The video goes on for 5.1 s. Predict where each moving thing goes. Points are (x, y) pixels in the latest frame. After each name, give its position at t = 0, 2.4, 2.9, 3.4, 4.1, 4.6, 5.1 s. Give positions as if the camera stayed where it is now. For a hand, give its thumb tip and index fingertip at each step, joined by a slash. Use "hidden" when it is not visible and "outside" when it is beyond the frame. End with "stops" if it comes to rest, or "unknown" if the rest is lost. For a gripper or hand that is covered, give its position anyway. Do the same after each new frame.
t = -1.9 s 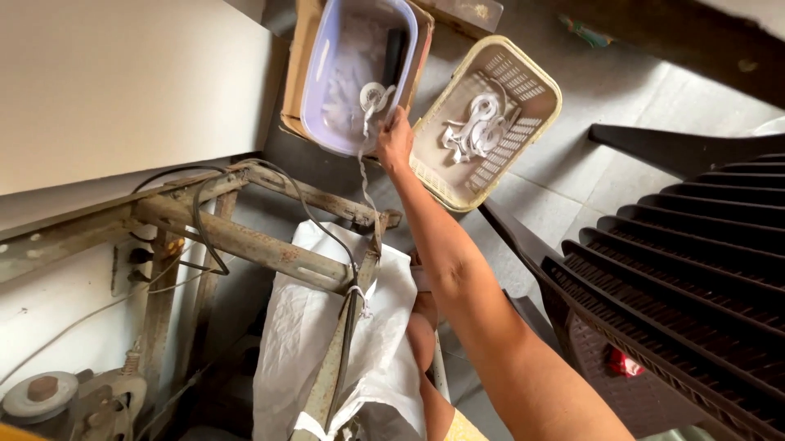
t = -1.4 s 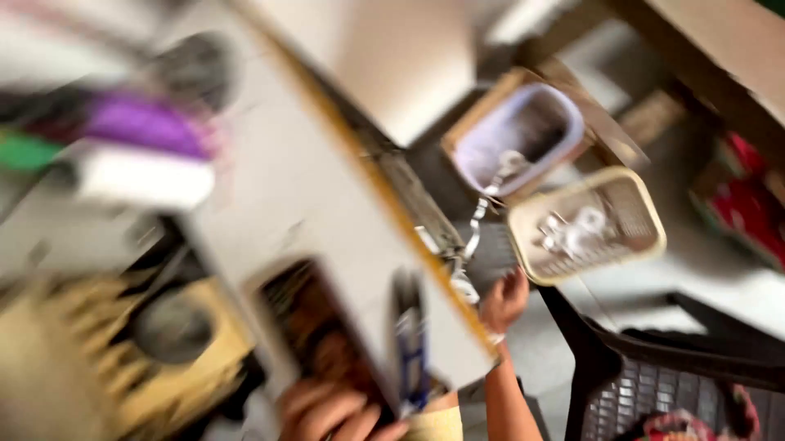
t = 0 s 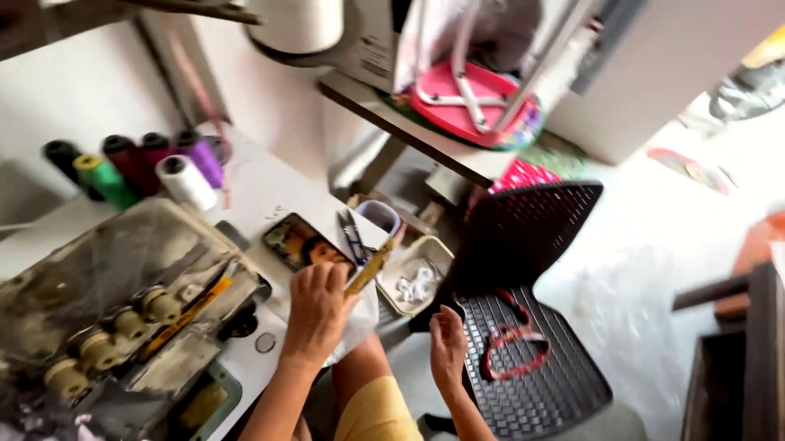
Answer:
roll of white elastic tape: hidden (578, 23) (585, 36) (534, 75) (389, 188) (362, 185) (387, 194)
right hand: (435, 321)/(440, 309) (567, 29)/(574, 28) (584, 40)/(582, 44) unknown

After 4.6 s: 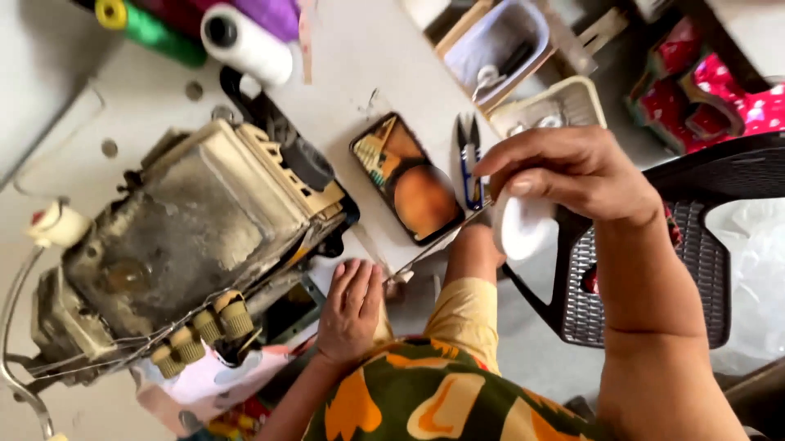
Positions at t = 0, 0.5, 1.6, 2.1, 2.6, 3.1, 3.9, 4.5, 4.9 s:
roll of white elastic tape: (522, 223) (560, 237) (406, 394) (361, 401) (407, 287) (436, 395) (585, 346) (426, 437) (343, 435)
black smartphone: (407, 179) (407, 179) (407, 179) (407, 179) (406, 178) (419, 246) (621, 301) (612, 306) (612, 306)
left hand: (381, 278)/(379, 265) (376, 289)/(381, 277) outside outside outside outside (329, 437)/(331, 424) outside/(411, 433) outside/(321, 440)
right hand: (514, 183)/(486, 169) (513, 212)/(494, 199) (398, 388)/(403, 367) (349, 391)/(363, 380) (354, 262)/(398, 251) (371, 355)/(415, 370) (588, 325)/(617, 342) (438, 426)/(436, 402) (367, 431)/(370, 419)

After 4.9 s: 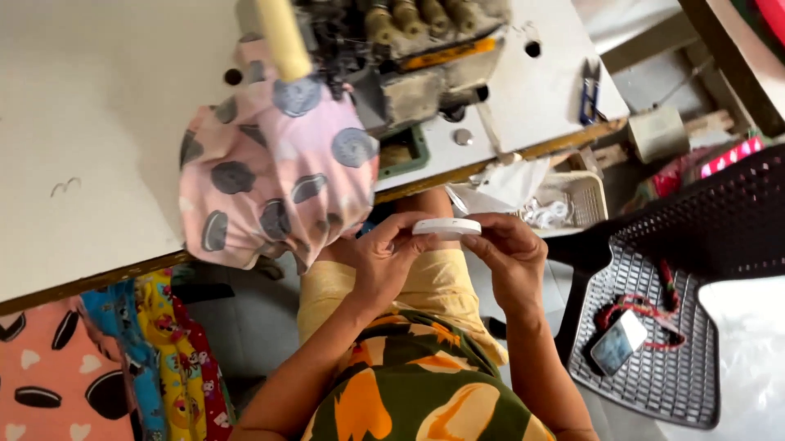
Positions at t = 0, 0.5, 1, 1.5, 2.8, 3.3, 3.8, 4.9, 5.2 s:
roll of white elastic tape: (446, 228) (399, 200) (414, 200) (429, 206) (581, 237) (578, 234) (616, 168) hidden hidden
left hand: (441, 237)/(431, 215) (392, 226)/(381, 201) (389, 218)/(392, 209) (402, 215)/(406, 206) (518, 213)/(518, 221) (574, 220)/(570, 227) (617, 178)/(614, 185) (512, 134)/(527, 113) (502, 128)/(501, 129)
right hand: (466, 241)/(479, 222) (418, 214)/(418, 187) (431, 221)/(428, 209) (444, 227)/(442, 219) (565, 250)/(566, 236) (560, 251)/(558, 242) (621, 196)/(620, 163) (575, 134)/(571, 134) (540, 120)/(540, 121)

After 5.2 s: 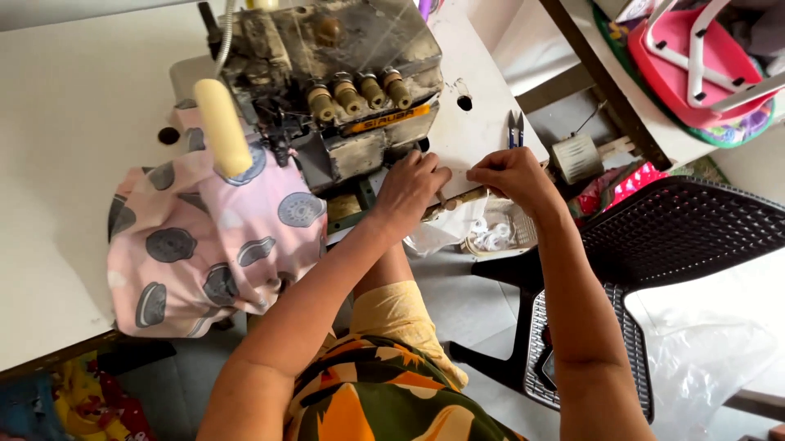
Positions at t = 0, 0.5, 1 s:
left hand: (438, 182)/(437, 184) (436, 186)/(439, 186) (424, 189)/(415, 189)
right hand: (471, 176)/(471, 176) (448, 190)/(441, 190) (437, 186)/(440, 192)

